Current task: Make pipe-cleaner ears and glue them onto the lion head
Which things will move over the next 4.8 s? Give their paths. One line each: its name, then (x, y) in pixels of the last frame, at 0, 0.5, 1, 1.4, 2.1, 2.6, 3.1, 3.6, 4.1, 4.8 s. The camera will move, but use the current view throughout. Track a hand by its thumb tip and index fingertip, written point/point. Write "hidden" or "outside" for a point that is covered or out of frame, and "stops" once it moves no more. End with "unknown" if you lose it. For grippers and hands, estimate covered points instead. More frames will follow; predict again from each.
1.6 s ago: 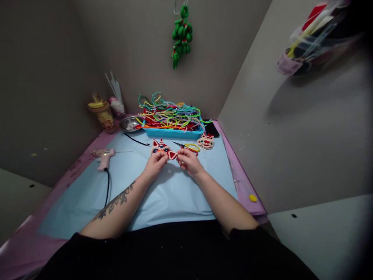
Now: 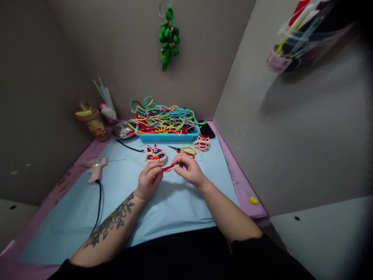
red and white triangular pipe-cleaner ear: (169, 168) (170, 168) (166, 162) (167, 164) (167, 165) (169, 167) (171, 173) (171, 175) (165, 175) (165, 174)
left hand: (161, 172)/(163, 170) (162, 172)/(165, 171) (163, 163)/(161, 167) (164, 165)/(161, 168) (164, 168)/(163, 169) (165, 168)/(163, 171) (169, 174)/(167, 176) (169, 176)/(167, 178) (159, 171)/(160, 176) (153, 177)/(163, 175)
right hand: (174, 168)/(172, 166) (174, 169)/(174, 167) (178, 162)/(177, 164) (175, 168)/(168, 166) (172, 172)/(165, 170) (178, 164)/(175, 162) (172, 173)/(173, 171) (171, 175)/(169, 170) (178, 167)/(172, 159) (173, 174)/(166, 176)

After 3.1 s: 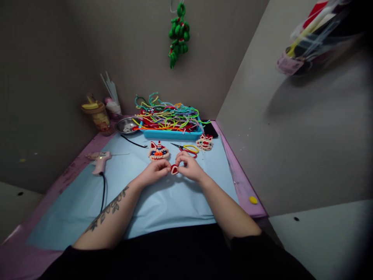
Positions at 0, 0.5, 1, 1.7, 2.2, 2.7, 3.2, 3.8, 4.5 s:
pink hot glue gun: (100, 159) (100, 159) (100, 159) (100, 159) (100, 159) (99, 159) (99, 160) (89, 150) (202, 165)
left hand: (172, 170)/(170, 172) (172, 172)/(170, 174) (162, 166)/(163, 171) (155, 172)/(165, 171) (137, 156)/(133, 160) (109, 167)/(94, 167) (107, 169)/(97, 165) (94, 162)/(84, 163) (182, 186)/(187, 167)
right hand: (175, 169)/(176, 167) (174, 171)/(172, 166) (181, 164)/(176, 156) (175, 171)/(169, 172) (180, 165)/(174, 165) (178, 164)/(174, 164) (166, 154)/(164, 154) (186, 146)/(188, 154) (204, 168)/(197, 168)

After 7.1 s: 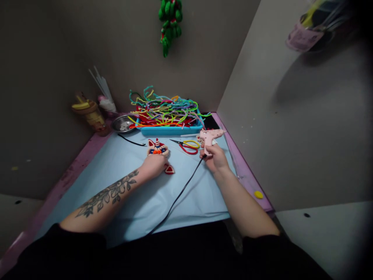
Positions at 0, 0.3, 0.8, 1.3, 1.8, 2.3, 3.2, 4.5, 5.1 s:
red and white triangular pipe-cleaner ear: (170, 170) (171, 171) (169, 176) (169, 177) (171, 179) (167, 167) (143, 153) (141, 150) (155, 158)
pink hot glue gun: (209, 138) (209, 139) (204, 139) (207, 141) (208, 140) (205, 140) (220, 134) (217, 138) (188, 155)
left hand: (166, 167)/(166, 169) (167, 167)/(166, 170) (163, 173)/(163, 176) (164, 172)/(168, 173) (166, 174)/(166, 177) (162, 166)/(162, 169) (143, 153)/(144, 155) (138, 151)/(140, 151) (152, 158)/(152, 160)
right hand: (205, 147)/(206, 144) (205, 148)/(206, 144) (205, 148)/(202, 139) (205, 145)/(204, 140) (205, 145)/(203, 141) (202, 146)/(198, 142) (209, 149)/(210, 141) (208, 139)/(209, 139) (183, 165)/(184, 160)

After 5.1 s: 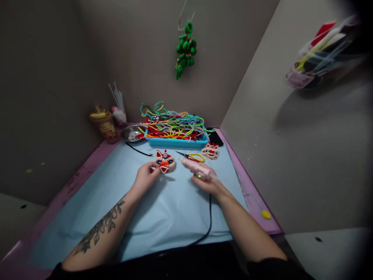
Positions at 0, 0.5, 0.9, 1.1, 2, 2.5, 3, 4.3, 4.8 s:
red and white triangular pipe-cleaner ear: (164, 169) (168, 172) (169, 173) (169, 173) (168, 171) (168, 169) (168, 170) (96, 135) (157, 154)
pink hot glue gun: (197, 168) (191, 182) (191, 181) (191, 181) (191, 183) (189, 184) (188, 184) (127, 186) (120, 182)
left hand: (160, 169)/(160, 170) (167, 172)/(164, 174) (167, 173)/(164, 175) (167, 173)/(164, 175) (168, 172)/(165, 174) (168, 171)/(165, 173) (169, 169)/(164, 173) (92, 138)/(93, 139) (153, 155)/(152, 156)
right hand: (192, 177)/(192, 172) (190, 183)/(189, 184) (190, 182)/(190, 183) (190, 182)/(190, 183) (189, 183)/(189, 184) (188, 184)/(188, 184) (187, 184)/(186, 183) (137, 197)/(133, 181) (157, 187)/(155, 190)

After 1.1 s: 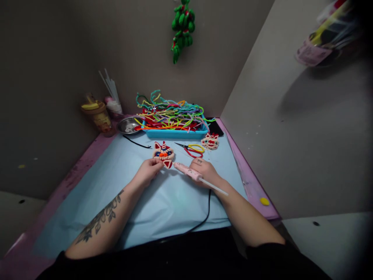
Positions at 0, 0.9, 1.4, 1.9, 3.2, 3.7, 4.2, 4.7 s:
red and white triangular pipe-cleaner ear: (168, 164) (167, 162) (166, 161) (166, 161) (86, 127) (155, 145) (177, 160) (177, 162)
pink hot glue gun: (189, 172) (189, 174) (187, 175) (186, 175) (123, 179) (112, 176) stops
left hand: (165, 165)/(163, 167) (166, 163)/(163, 165) (166, 163)/(163, 165) (167, 161)/(163, 165) (81, 131)/(83, 131) (149, 146)/(149, 148) (173, 158)/(173, 159) (173, 161)/(174, 161)
right hand: (189, 173)/(189, 173) (188, 174)/(189, 174) (187, 175)/(187, 175) (186, 175)/(185, 174) (136, 189)/(131, 173) (155, 179)/(153, 182) (182, 157)/(180, 159) (180, 159)/(179, 162)

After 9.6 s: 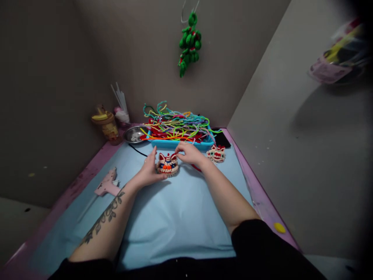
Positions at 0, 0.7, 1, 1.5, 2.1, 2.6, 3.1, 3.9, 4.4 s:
right hand: (178, 154)/(176, 155) (180, 154)/(178, 152) (179, 157)/(176, 152) (186, 155)/(180, 147) (175, 158)/(170, 149) (174, 158)/(168, 151) (174, 160)/(168, 152) (177, 158)/(176, 158) (175, 158)/(175, 159)

